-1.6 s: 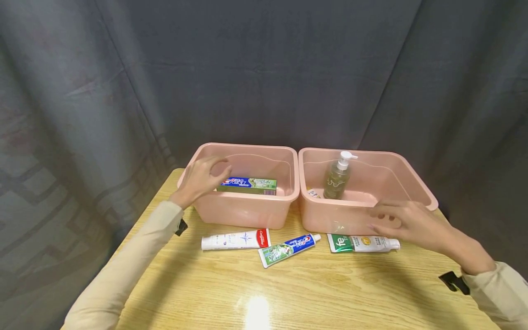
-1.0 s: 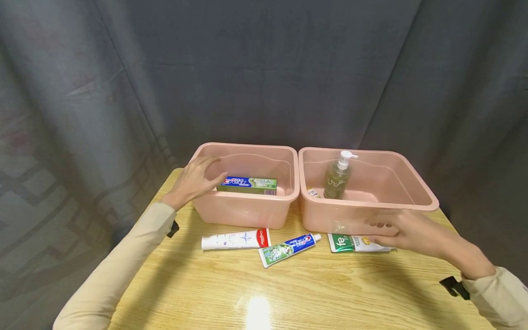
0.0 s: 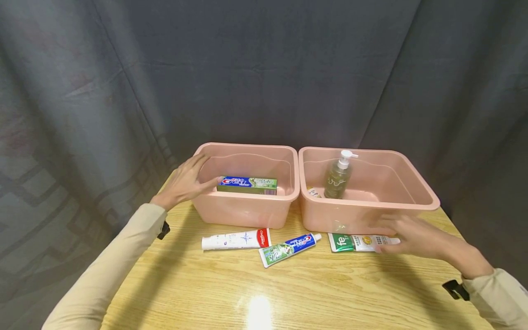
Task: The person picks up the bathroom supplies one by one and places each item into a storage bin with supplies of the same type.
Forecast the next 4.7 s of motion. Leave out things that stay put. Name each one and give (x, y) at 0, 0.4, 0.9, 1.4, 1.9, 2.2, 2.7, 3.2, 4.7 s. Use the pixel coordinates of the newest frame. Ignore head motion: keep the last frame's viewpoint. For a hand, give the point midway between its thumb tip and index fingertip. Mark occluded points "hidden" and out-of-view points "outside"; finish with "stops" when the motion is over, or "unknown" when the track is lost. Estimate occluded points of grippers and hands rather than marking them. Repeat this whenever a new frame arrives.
right hand: (372, 243) (377, 245) (383, 248) (385, 248) (389, 251) (386, 252) (382, 252) (382, 253) (379, 249)

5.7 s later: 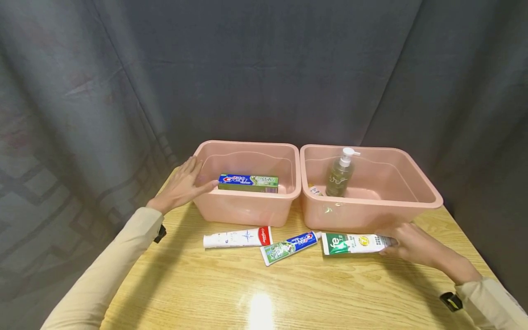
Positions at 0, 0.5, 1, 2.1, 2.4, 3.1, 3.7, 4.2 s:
green and white fe toothpaste tube: (358, 244) (354, 242) (351, 239) (339, 234) (336, 232) (330, 225) (329, 220) (326, 215)
right hand: (383, 247) (380, 244) (379, 241) (365, 234) (362, 232) (354, 226) (356, 220) (357, 216)

